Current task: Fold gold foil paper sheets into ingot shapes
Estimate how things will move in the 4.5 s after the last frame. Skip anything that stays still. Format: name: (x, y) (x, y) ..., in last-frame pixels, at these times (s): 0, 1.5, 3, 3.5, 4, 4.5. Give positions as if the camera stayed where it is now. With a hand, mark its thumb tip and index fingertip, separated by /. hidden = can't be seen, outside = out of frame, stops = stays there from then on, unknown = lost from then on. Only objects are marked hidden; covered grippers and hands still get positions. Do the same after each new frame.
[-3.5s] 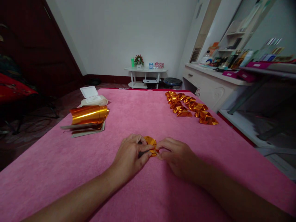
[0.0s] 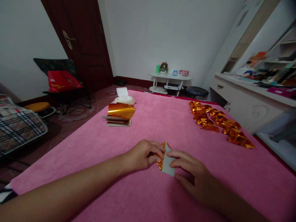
left hand: (161, 159)/(166, 162) (161, 167)/(164, 168) (165, 173)/(167, 178) (164, 162)/(168, 166) (164, 164)/(169, 168) (159, 165)/(164, 165)
right hand: (179, 174)/(171, 169) (170, 162)/(166, 163) (171, 163)/(167, 159) (170, 164)/(167, 161) (170, 164)/(167, 160) (169, 164)/(172, 171)

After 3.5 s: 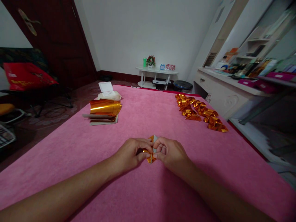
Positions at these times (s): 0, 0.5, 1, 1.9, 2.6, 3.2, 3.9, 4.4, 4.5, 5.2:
right hand: (158, 155)/(155, 152) (158, 155)/(155, 152) (157, 155)/(159, 161) (159, 160)/(152, 165) (159, 163)/(153, 168) (157, 165)/(153, 169) (156, 166)/(152, 168) (157, 167)/(153, 168) (157, 166)/(153, 168) (155, 172)/(148, 173)

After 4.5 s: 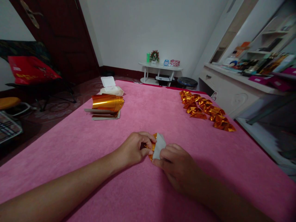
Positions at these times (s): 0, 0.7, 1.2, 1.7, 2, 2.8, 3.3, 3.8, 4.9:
left hand: (151, 151)/(154, 152) (153, 150)/(154, 152) (154, 152)/(154, 151) (149, 145)/(155, 151) (151, 150)/(154, 155) (146, 172)/(155, 157) (145, 172)/(153, 159) (145, 173)/(158, 159) (148, 173)/(157, 159)
right hand: (161, 165)/(156, 166) (158, 170)/(151, 171) (159, 172)/(153, 174) (161, 171)/(153, 174) (167, 170)/(155, 169) (163, 156)/(156, 158) (159, 153)/(158, 154) (159, 151)/(157, 154) (167, 168)/(159, 162)

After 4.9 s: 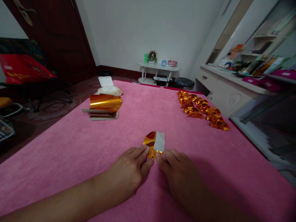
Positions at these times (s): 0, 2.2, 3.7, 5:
gold foil paper sheet: (154, 144) (165, 159) (162, 151) (161, 150)
right hand: (166, 166)/(158, 161) (177, 164)/(170, 162) (174, 154)/(174, 163) (173, 150)/(176, 155)

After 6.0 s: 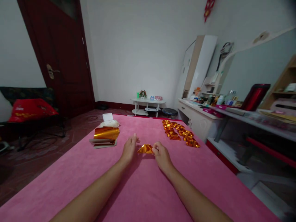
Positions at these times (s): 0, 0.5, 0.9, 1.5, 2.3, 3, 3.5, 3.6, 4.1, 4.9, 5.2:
gold foil paper sheet: (146, 149) (145, 151) (147, 153) (146, 155) (147, 154) (151, 152) (151, 155) (151, 155) (151, 156) (147, 151) (147, 150)
left hand: (139, 137)/(142, 142) (150, 152)/(149, 151) (148, 150)/(147, 152) (148, 150)/(147, 155) (147, 150)/(148, 152) (149, 154)/(152, 153) (148, 153)/(149, 158) (147, 153)/(148, 158) (150, 154)/(150, 158) (145, 147)/(144, 155) (145, 148)/(146, 146)
right hand: (155, 150)/(154, 151) (152, 151)/(150, 152) (149, 153)/(148, 154) (150, 152)/(152, 161) (151, 151)/(149, 155) (155, 148)/(153, 152) (152, 150)/(151, 154) (151, 151)/(151, 154) (152, 150)/(152, 154) (152, 150)/(152, 151) (153, 150)/(154, 149)

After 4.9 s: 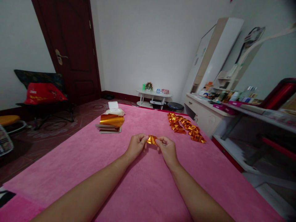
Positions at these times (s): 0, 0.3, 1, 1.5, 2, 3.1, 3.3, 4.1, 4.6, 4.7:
left hand: (149, 136)/(148, 144) (150, 137)/(151, 136) (149, 139)/(149, 138) (150, 141)/(151, 142) (146, 135)/(145, 138) (148, 137)/(147, 136) (148, 137)/(148, 136) (148, 138)/(149, 138) (149, 140)/(148, 134) (149, 139)/(148, 134)
right hand: (156, 139)/(156, 141) (158, 140)/(158, 139) (159, 139)/(159, 143) (154, 143)/(151, 144) (158, 142)/(158, 143) (158, 141)/(156, 142) (158, 141)/(156, 141) (156, 143)/(154, 143) (159, 140)/(157, 137) (159, 141)/(156, 138)

